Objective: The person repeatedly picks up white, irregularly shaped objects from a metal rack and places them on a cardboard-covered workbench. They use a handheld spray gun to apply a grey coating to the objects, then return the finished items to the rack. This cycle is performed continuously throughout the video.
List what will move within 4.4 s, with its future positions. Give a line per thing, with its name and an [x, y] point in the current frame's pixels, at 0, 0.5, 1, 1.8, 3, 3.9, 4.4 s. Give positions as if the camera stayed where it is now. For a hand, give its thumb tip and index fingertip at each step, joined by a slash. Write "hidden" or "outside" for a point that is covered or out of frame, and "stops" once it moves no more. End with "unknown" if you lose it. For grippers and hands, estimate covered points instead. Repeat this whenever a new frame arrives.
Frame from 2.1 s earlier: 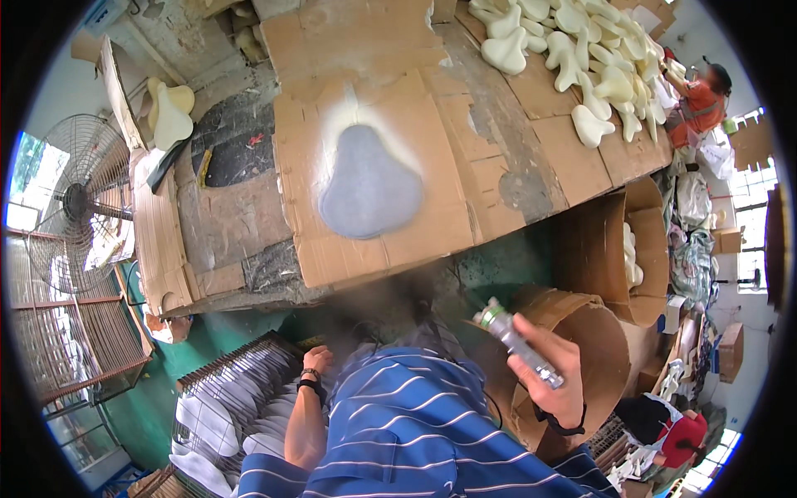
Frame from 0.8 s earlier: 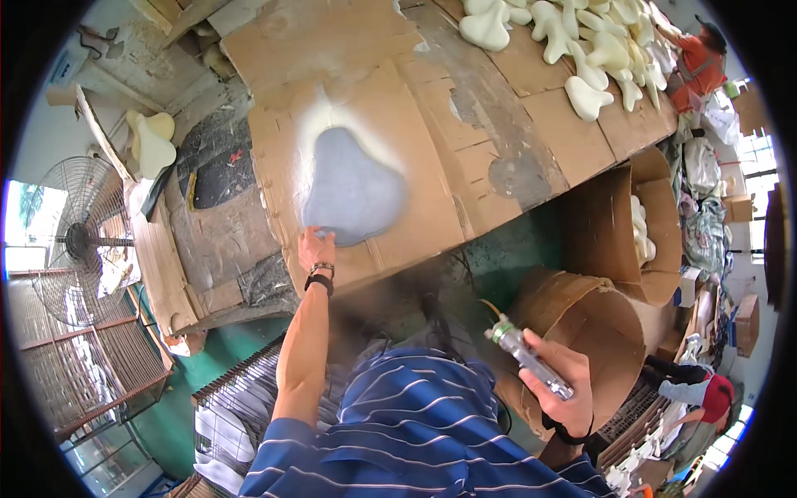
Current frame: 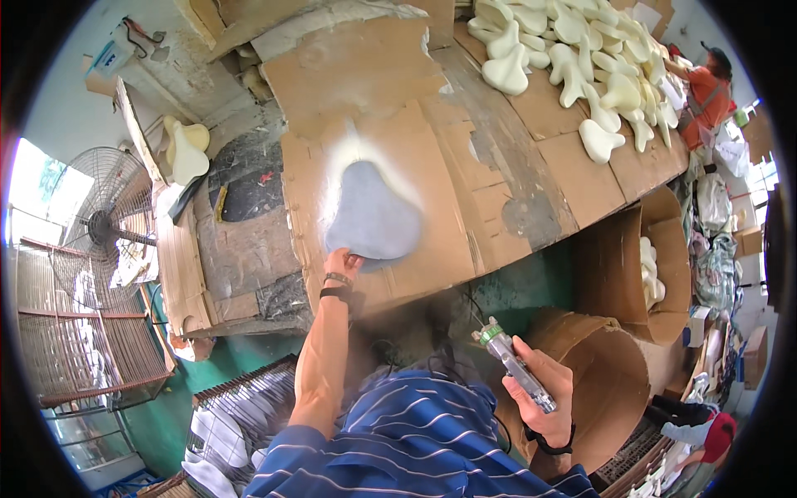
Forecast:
metal spray gun: [513, 362] [502, 350] [410, 351] [313, 402] [385, 382] [476, 340] [482, 368]
grey saddle-shaped cover: [370, 217] [264, 176] [135, 497] outside outside hidden hidden
left hand: [345, 248]/[342, 250] [258, 188]/[262, 165] [200, 456]/[182, 430] outside [268, 416]/[262, 404] [336, 397]/[336, 393] [331, 385]/[332, 381]
right hand: [506, 380]/[515, 339] [493, 368]/[499, 329] [411, 361]/[394, 338] [321, 407]/[301, 402] [394, 398]/[378, 366] [471, 357]/[474, 317] [479, 381]/[479, 343]

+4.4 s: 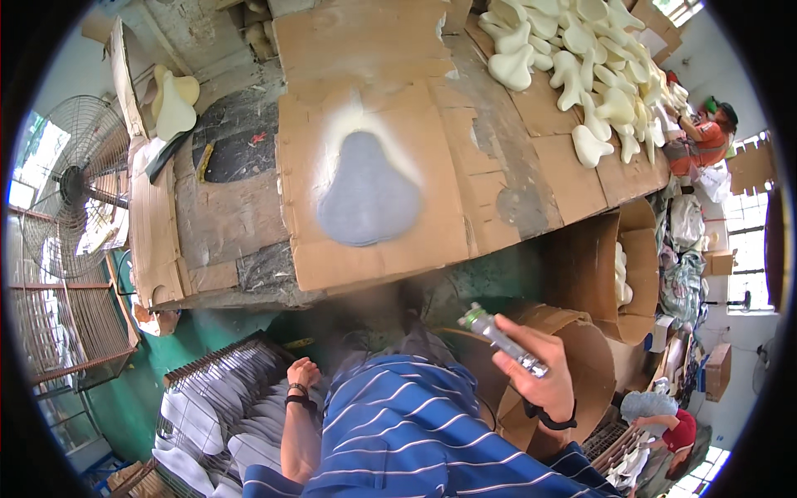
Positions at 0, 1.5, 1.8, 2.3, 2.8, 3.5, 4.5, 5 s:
metal spray gun: [503, 341] [513, 323] [515, 327] [538, 340] [504, 364] [557, 316] [539, 264] [429, 320]
grey saddle-shaped cover: [367, 195] [367, 195] [367, 195] [367, 195] [367, 195] [369, 193] [362, 163] [228, 476]
left hand: [309, 363]/[308, 359] [313, 366]/[312, 363] [312, 364]/[311, 360] [313, 357]/[312, 353] [314, 325]/[314, 319] [332, 236]/[324, 231] [315, 190]/[316, 186] [252, 459]/[222, 434]
right hand: [499, 355]/[502, 317] [497, 344]/[511, 302] [503, 348]/[513, 307] [524, 357]/[537, 321] [502, 373]/[513, 336] [548, 331]/[558, 294] [533, 281]/[532, 244] [434, 331]/[412, 313]

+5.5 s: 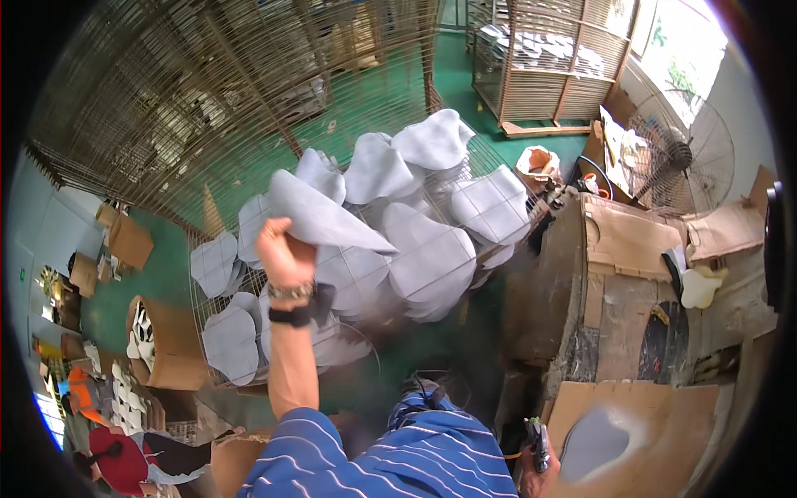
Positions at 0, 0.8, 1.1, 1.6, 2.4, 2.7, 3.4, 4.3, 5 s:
metal spray gun: [538, 444] [508, 420] [514, 438] [523, 479] [518, 495] outside outside outside outside
grey saddle-shaped cover: [320, 215] [250, 228] [258, 226] [258, 226] hidden hidden hidden hidden hidden
left hand: [278, 221]/[285, 197] [243, 249]/[242, 259] [380, 251]/[379, 240] [437, 361]/[433, 358] [518, 369]/[521, 367] [539, 384]/[542, 384] [462, 339]/[463, 340] [475, 352]/[478, 351] [482, 356]/[486, 355]
right hand: [531, 445]/[535, 428] [506, 426]/[507, 402] [505, 443]/[519, 423] [515, 482]/[523, 479] [512, 494]/[524, 493] outside outside outside outside

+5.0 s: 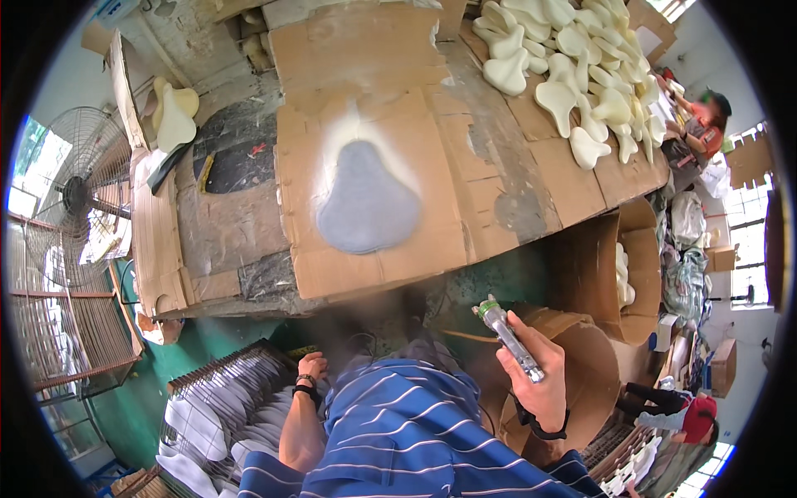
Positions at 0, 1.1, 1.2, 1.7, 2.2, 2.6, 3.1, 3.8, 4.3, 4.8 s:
metal spray gun: [509, 339] [502, 350] [497, 351] [520, 354] [520, 368] [543, 357] [528, 332] [526, 286] [455, 325] [361, 425]
grey saddle-shaped cover: [366, 204] [366, 204] [366, 204] [366, 204] [366, 204] [370, 203] [365, 203] [377, 192] [240, 438] outside
left hand: [322, 360]/[321, 353] [323, 355]/[322, 348] [321, 354]/[322, 347] [315, 348]/[316, 341] [321, 256]/[319, 251] [328, 241]/[320, 232] [321, 240]/[323, 238] [329, 230]/[327, 222] [261, 427]/[255, 414] outside
right hand: [501, 353]/[511, 314] [497, 367]/[502, 325] [495, 369]/[498, 327] [510, 368]/[520, 336] [516, 377]/[526, 344] [533, 369]/[543, 338] [521, 344]/[526, 312] [524, 306]/[519, 268] [461, 335]/[440, 313] [368, 434]/[347, 423]

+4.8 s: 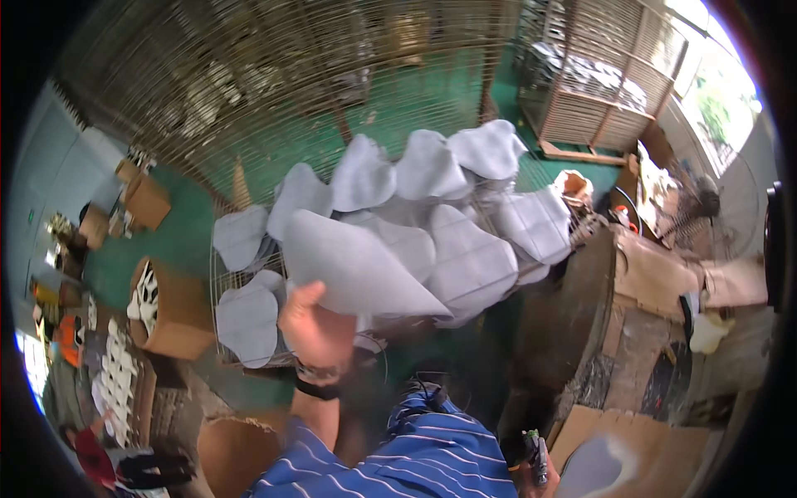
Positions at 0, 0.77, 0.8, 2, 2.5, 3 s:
metal spray gun: [537, 457] [497, 400] [497, 399] [501, 430] outside outside
grey saddle-shaped cover: [351, 265] [237, 231] [237, 228] [270, 214] hidden hidden
left hand: [313, 284]/[322, 247] [238, 249]/[230, 263] [239, 249]/[227, 264] [381, 235]/[372, 210] [487, 369]/[494, 363] [445, 355]/[447, 355]
right hand: [528, 459]/[537, 441] [496, 402]/[496, 385] [497, 401]/[497, 384] [494, 438]/[511, 420] outside outside

